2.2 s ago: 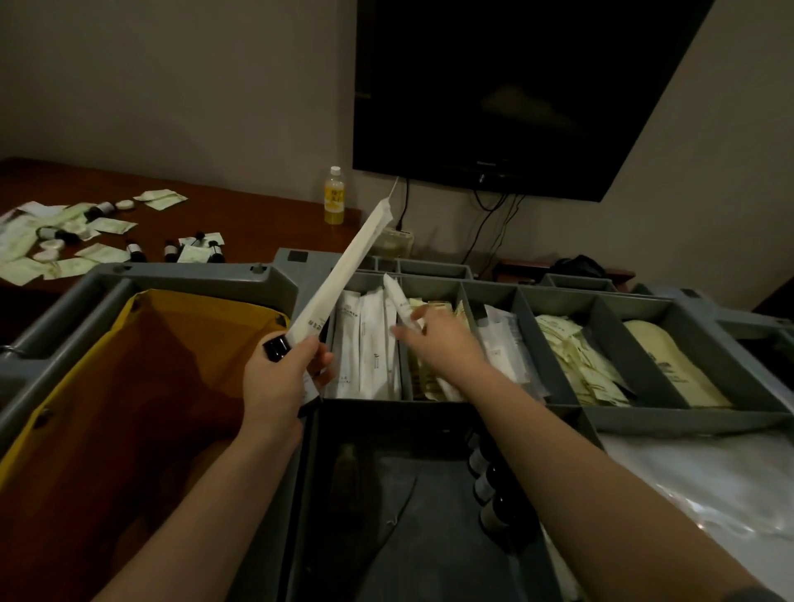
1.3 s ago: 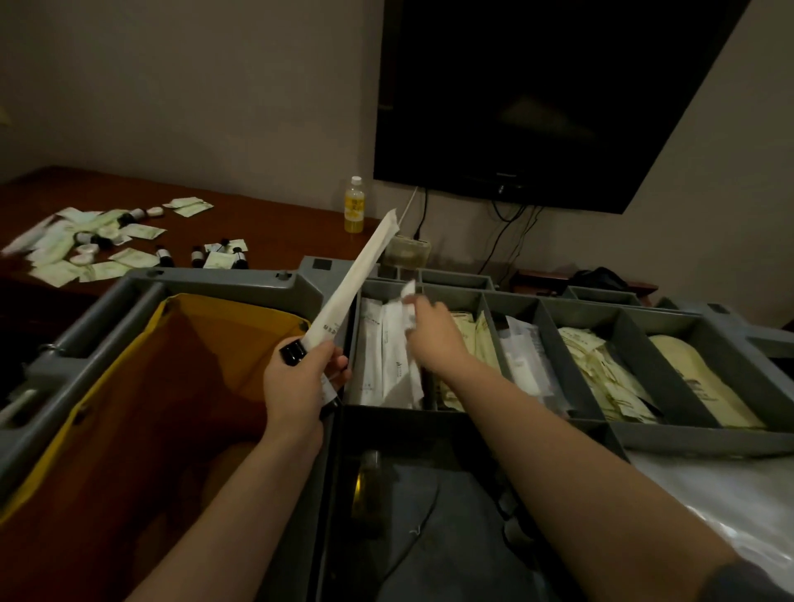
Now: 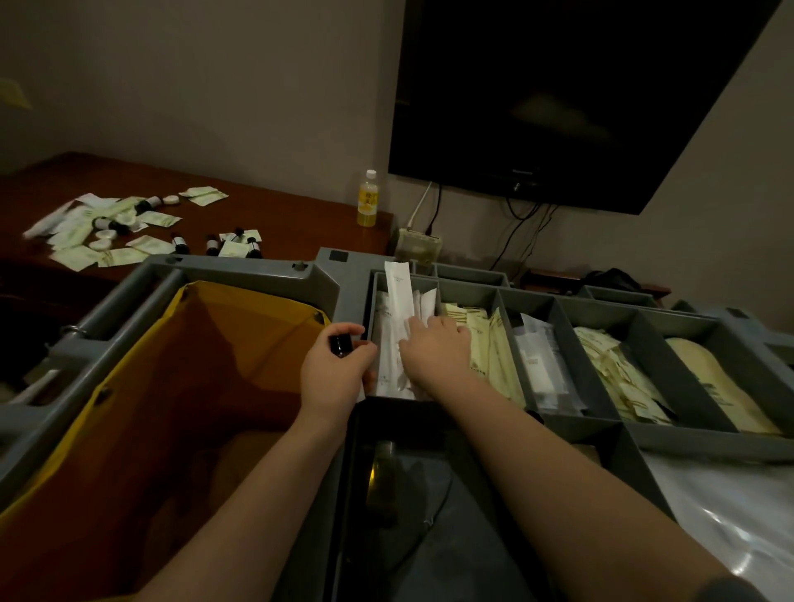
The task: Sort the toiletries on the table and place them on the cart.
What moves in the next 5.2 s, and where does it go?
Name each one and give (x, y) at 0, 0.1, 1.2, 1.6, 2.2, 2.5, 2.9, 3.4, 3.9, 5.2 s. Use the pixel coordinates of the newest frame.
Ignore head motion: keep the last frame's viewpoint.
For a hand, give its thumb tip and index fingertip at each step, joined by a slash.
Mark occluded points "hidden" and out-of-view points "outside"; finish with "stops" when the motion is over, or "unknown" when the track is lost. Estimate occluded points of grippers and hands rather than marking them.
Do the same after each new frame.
long white packet: (401, 317) (400, 315) (394, 340) (394, 340) (394, 340) (394, 340) (394, 340) (394, 340) hidden hidden
small dark bottle with white label: (346, 357) (347, 358) (357, 359) (435, 386) (542, 531) (528, 529) (524, 522) (488, 462) (488, 462) hidden
left hand: (372, 345)/(364, 326) (372, 346)/(364, 327) (371, 335)/(374, 332) (460, 413)/(440, 322) (498, 459)/(508, 429) (506, 477)/(522, 456) (510, 480)/(536, 487) outside outside outside
right hand: (404, 333)/(412, 317) (391, 331)/(409, 310) (394, 328)/(385, 314) (436, 371)/(434, 358) (559, 536)/(563, 503) (540, 544)/(558, 510) (539, 566)/(559, 502) outside outside outside

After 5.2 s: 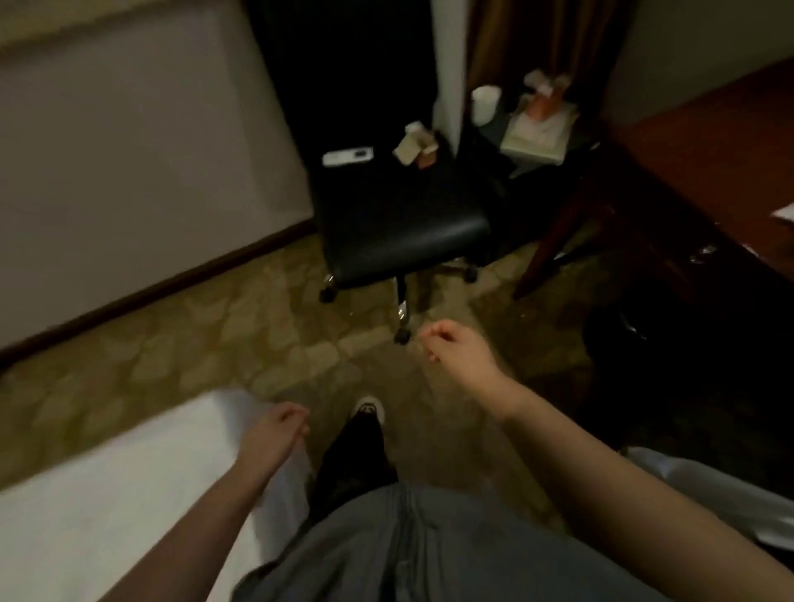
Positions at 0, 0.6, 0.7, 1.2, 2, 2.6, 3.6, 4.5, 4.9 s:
small dark bottle with white label: (0, 0) (0, 0) (0, 0) (0, 0) (0, 0) (0, 0) outside outside outside
left hand: (302, 412)/(313, 421) (593, 237)/(597, 245) (632, 254)/(638, 263) (721, 234)/(719, 235) outside outside outside outside outside
right hand: (426, 338)/(419, 340) (619, 371)/(609, 367) (647, 383)/(635, 379) outside outside outside outside outside outside

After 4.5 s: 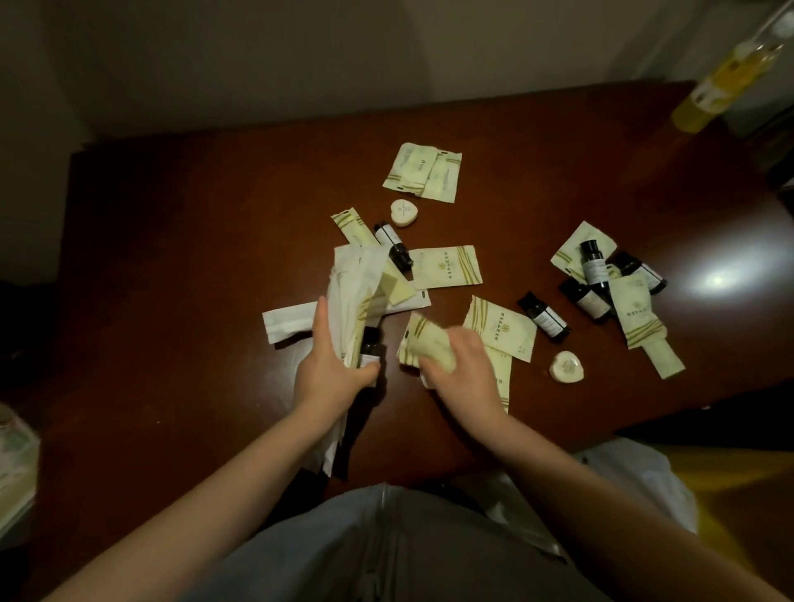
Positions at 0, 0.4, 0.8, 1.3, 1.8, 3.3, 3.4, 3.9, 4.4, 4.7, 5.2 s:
small dark bottle with white label: (370, 355) (359, 380) (371, 371) (469, 505) outside outside outside outside outside outside outside
bunch of pale green sachets: (427, 344) (406, 377) (416, 365) (662, 529) hidden outside outside outside outside outside outside
small heart-shaped soap: hidden hidden hidden (569, 498) outside outside outside outside outside outside hidden
long pale green packet: (356, 333) (346, 357) (355, 350) (465, 547) outside outside outside outside outside outside outside
bunch of long white packets: (341, 341) (332, 363) (342, 354) (443, 510) outside outside outside outside outside outside outside
left hand: (377, 360)/(320, 292) (369, 386)/(309, 319) (382, 377)/(322, 303) (497, 537)/(431, 429) outside outside outside outside outside outside outside
right hand: (423, 352)/(431, 329) (409, 396)/(410, 359) (417, 376)/(422, 338) (592, 491)/(635, 448) outside outside outside outside outside outside outside

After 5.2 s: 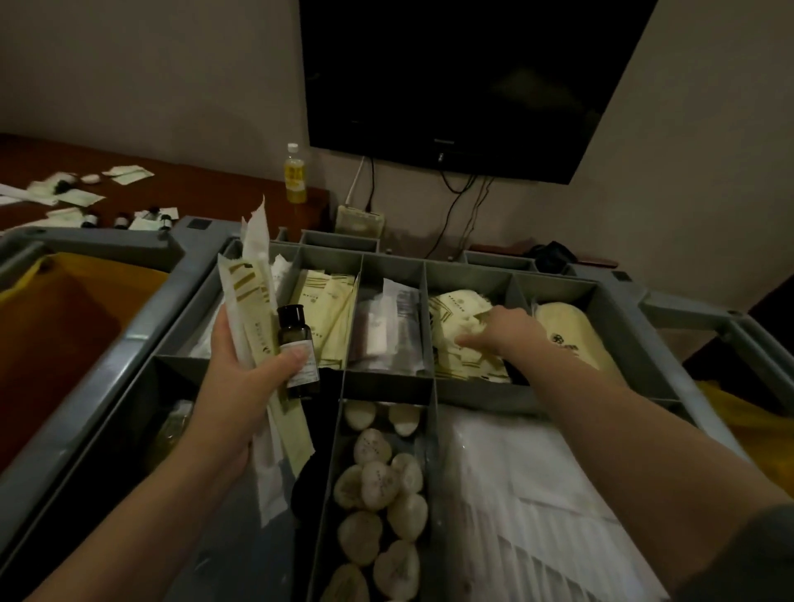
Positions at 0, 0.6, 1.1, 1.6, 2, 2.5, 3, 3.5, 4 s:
small dark bottle with white label: (298, 351) (306, 339) (307, 335) (303, 329) (296, 324) (301, 325) (349, 362) (362, 382) (301, 518)
small heart-shaped soap: hidden hidden (400, 389) (377, 423) (377, 423) (377, 423) hidden hidden hidden
long pale green packet: (270, 360) (277, 349) (272, 348) (265, 344) (259, 338) (265, 342) (309, 368) (235, 322) (216, 360)
bunch of long white packets: (254, 356) (261, 344) (259, 341) (251, 337) (246, 332) (252, 332) (293, 351) (226, 314) (203, 356)
left hand: (303, 350)/(253, 288) (307, 335)/(263, 277) (300, 333)/(267, 277) (293, 330)/(260, 274) (285, 323)/(251, 271) (290, 325)/(261, 271) (331, 365)/(310, 285) (258, 315)/(222, 260) (235, 357)/(217, 294)
right hand: (453, 336)/(497, 318) (490, 316)/(488, 301) (378, 393)/(380, 375) (408, 362)/(409, 354) (376, 439)/(359, 413) (405, 405)/(394, 396) (310, 329)/(313, 316) (347, 358)/(345, 330) (274, 517)/(272, 480)

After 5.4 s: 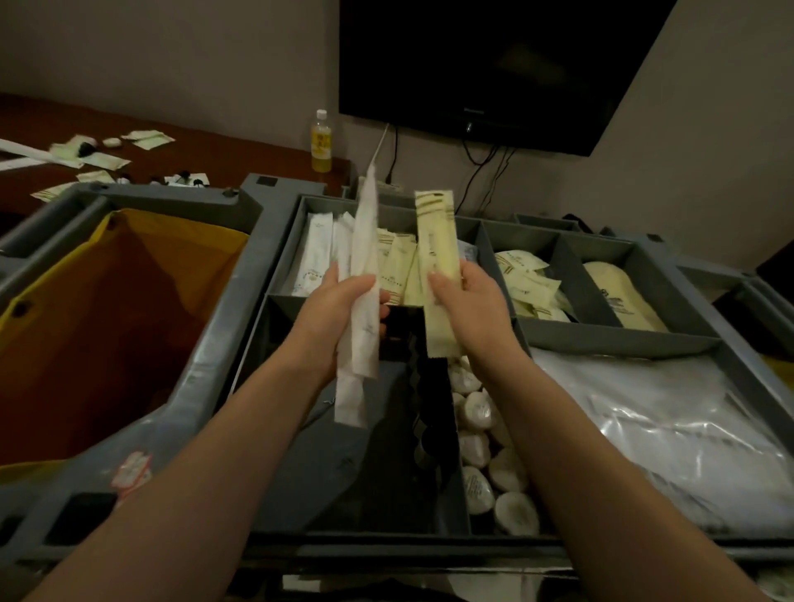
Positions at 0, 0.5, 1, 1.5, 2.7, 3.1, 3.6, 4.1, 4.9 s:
long pale green packet: (439, 273) (402, 266) (395, 261) stops
bunch of long white packets: (359, 298) (328, 275) (329, 265) (273, 249) (245, 271) (251, 267) (298, 256) (325, 257) (333, 262)
long white packet: hidden hidden (347, 253) (344, 248) (318, 250) (332, 245) (337, 262) hidden hidden
left hand: (369, 279)/(368, 263) (341, 254)/(313, 229) (337, 252)/(301, 208) (279, 227)/(241, 185) (248, 232)/(205, 202) (242, 219)/(210, 197) (307, 228)/(292, 187) (312, 246)/(322, 245) (349, 239)/(333, 231)
right hand: (430, 266)/(430, 259) (397, 262)/(403, 262) (324, 244)/(318, 247) (331, 237)/(350, 195) (299, 244)/(309, 216) (282, 255)/(301, 233) (324, 212)/(336, 198) (396, 227)/(393, 216) (406, 250)/(395, 246)

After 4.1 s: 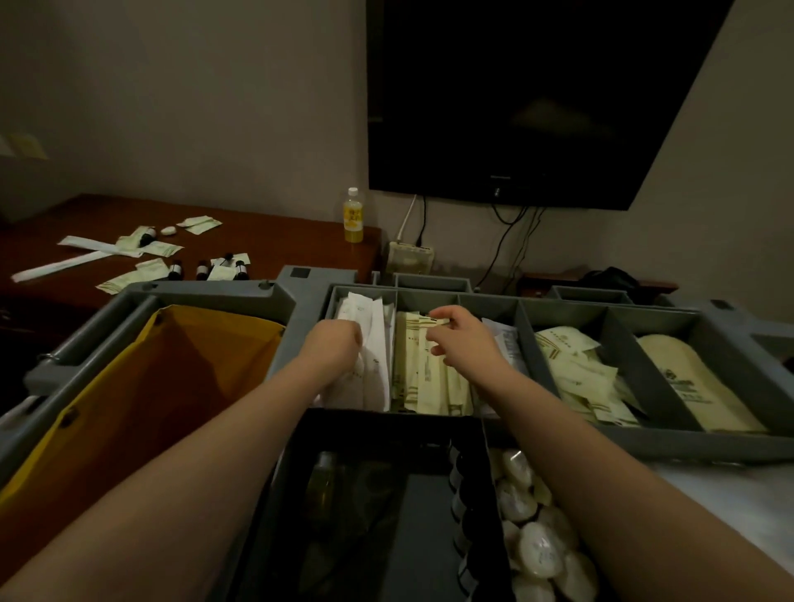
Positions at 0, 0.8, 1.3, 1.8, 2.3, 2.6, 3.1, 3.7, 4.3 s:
left hand: (343, 342)/(353, 337) (380, 328)/(364, 318) (383, 333)/(371, 315) (391, 433)/(388, 415) outside outside unknown
right hand: (428, 325)/(425, 311) (441, 347)/(428, 343) (442, 350)/(430, 344) (514, 398)/(492, 398) outside outside outside outside outside

